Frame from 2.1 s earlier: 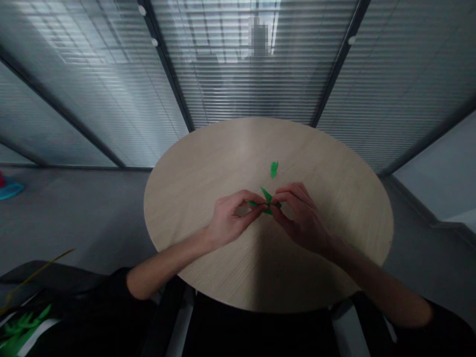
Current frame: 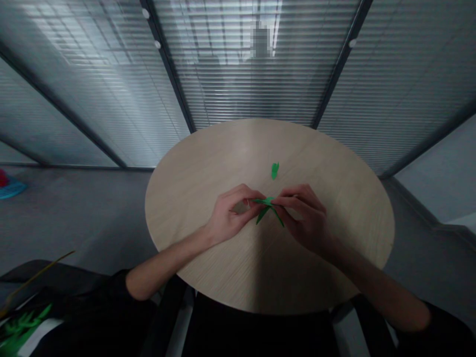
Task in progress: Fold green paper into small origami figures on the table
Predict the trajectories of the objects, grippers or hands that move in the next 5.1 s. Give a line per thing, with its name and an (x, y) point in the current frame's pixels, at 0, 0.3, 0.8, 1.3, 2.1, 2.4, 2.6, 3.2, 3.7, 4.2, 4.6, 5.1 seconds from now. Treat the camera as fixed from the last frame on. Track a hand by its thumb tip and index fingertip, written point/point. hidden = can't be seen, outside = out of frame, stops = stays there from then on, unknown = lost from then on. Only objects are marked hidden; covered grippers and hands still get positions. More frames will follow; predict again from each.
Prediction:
green folded origami paper with pointed flaps: (269, 205) (269, 203) (273, 200) (274, 200) (279, 199) (279, 198) (279, 199) (284, 204) stops
left hand: (264, 206)/(265, 202) (263, 207)/(266, 205) (265, 209)/(262, 209) (265, 209)/(260, 209) (264, 212)/(256, 212) (266, 213)/(258, 211) (266, 211)/(257, 208) (267, 213)/(261, 211) (268, 212)/(256, 212) (270, 211)/(263, 207) (268, 207)/(256, 209) (268, 209)/(255, 205)
right hand: (276, 206)/(270, 204) (275, 209)/(269, 206) (275, 204)/(277, 206) (274, 203)/(274, 204) (278, 204)/(278, 204) (277, 205)/(278, 206) (278, 205)/(278, 206) (276, 205)/(280, 207) stops

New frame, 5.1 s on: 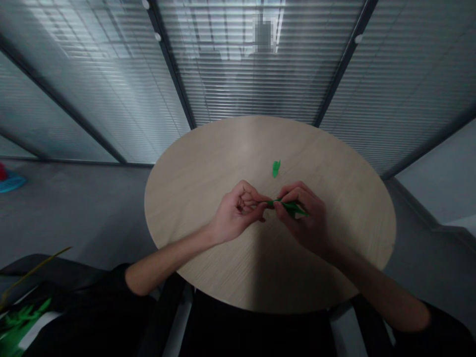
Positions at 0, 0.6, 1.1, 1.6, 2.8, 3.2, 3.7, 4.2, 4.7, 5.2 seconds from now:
left hand: (269, 208)/(255, 203) (269, 209)/(256, 202) (269, 210)/(258, 201) (268, 207)/(261, 206) (269, 207)/(263, 206) (269, 203)/(266, 202) (267, 201)/(269, 196) stops

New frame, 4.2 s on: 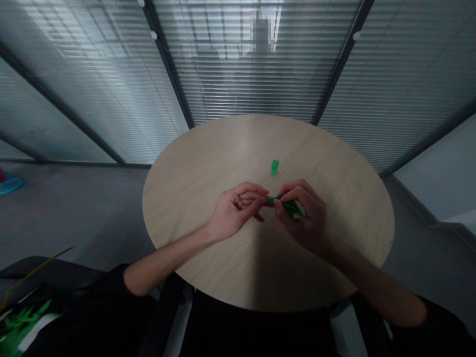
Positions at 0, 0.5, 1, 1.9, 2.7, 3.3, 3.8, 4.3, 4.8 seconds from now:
green folded origami paper with pointed flaps: (286, 205) (287, 203) (287, 203) (277, 199) (270, 194) (269, 193) (268, 194) (270, 201) (268, 200)
left hand: (268, 200)/(267, 196) (267, 201)/(268, 197) (266, 200)/(268, 197) (268, 203)/(261, 195) (262, 201)/(259, 195) (264, 203)/(259, 196) (262, 198)/(254, 192) (265, 200)/(259, 191) (265, 201)/(259, 192)
right hand: (277, 202)/(283, 208) (277, 201)/(282, 205) (277, 200)/(282, 206) (273, 202)/(275, 204) (269, 199)/(272, 199) stops

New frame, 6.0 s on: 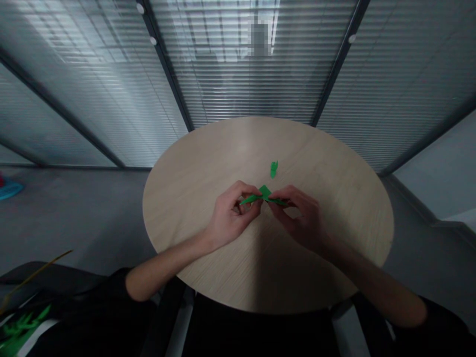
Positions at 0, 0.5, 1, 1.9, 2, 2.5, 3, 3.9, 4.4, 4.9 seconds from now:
green folded origami paper with pointed flaps: (265, 195) (261, 203) (254, 206) (251, 205) (251, 206) (247, 206) (246, 205) (246, 204) (248, 206) (249, 207)
left hand: (259, 201)/(259, 198) (265, 211)/(266, 200) (263, 211)/(263, 205) (264, 209)/(259, 205) (264, 210)/(260, 205) (264, 207)/(259, 205) (262, 205)/(256, 204) (262, 204)/(257, 203) (264, 208)/(258, 205) (264, 210)/(259, 208)
right hand: (271, 204)/(269, 202) (271, 206)/(272, 204) (269, 208)/(272, 207) (268, 208)/(272, 206) (269, 208)/(272, 205) (269, 208)/(272, 206) (268, 208)/(271, 203) (269, 205)/(270, 206) (267, 208)/(268, 210) (266, 209)/(266, 212)

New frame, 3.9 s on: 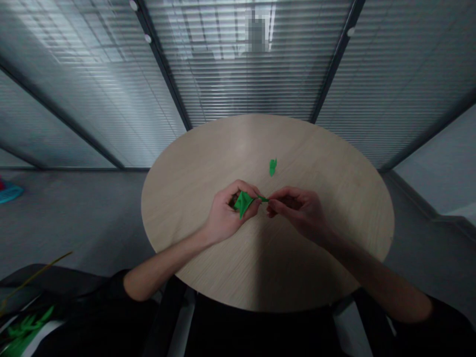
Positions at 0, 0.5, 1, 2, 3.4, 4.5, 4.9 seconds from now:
green folded origami paper with pointed flaps: (245, 202) (247, 204) (248, 205) (255, 204) (259, 204) (264, 194) (261, 192)
left hand: (261, 202)/(256, 201) (263, 206)/(257, 203) (263, 208)/(259, 205) (256, 208)/(265, 196) (262, 210)/(270, 198) (267, 215)/(260, 197) (256, 200)/(255, 196)
right hand: (268, 203)/(269, 204) (266, 205)/(268, 208) (265, 207)/(266, 210) (268, 203)/(267, 210) (268, 204)/(268, 212) (271, 199)/(268, 202) (278, 197)/(268, 210)

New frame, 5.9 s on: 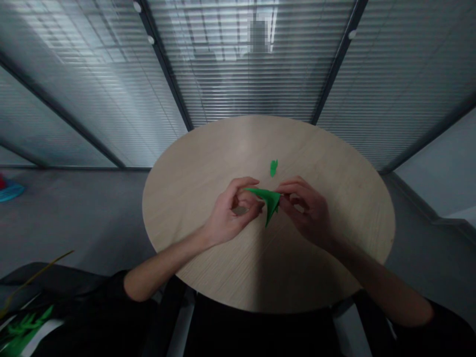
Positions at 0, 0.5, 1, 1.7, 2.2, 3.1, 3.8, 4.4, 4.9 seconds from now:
left hand: (262, 206)/(258, 184) (266, 206)/(259, 185) (264, 205)/(260, 179) (265, 207)/(263, 182) (265, 210)/(263, 188) (267, 208)/(262, 188) (267, 210)/(265, 187) stops
right hand: (278, 198)/(274, 197) (273, 203)/(271, 193) (272, 198)/(266, 200) (274, 199)/(273, 202) (273, 198)/(280, 192) (267, 211)/(268, 193) (274, 199)/(272, 193) (273, 197)/(275, 185) (270, 203)/(272, 203)

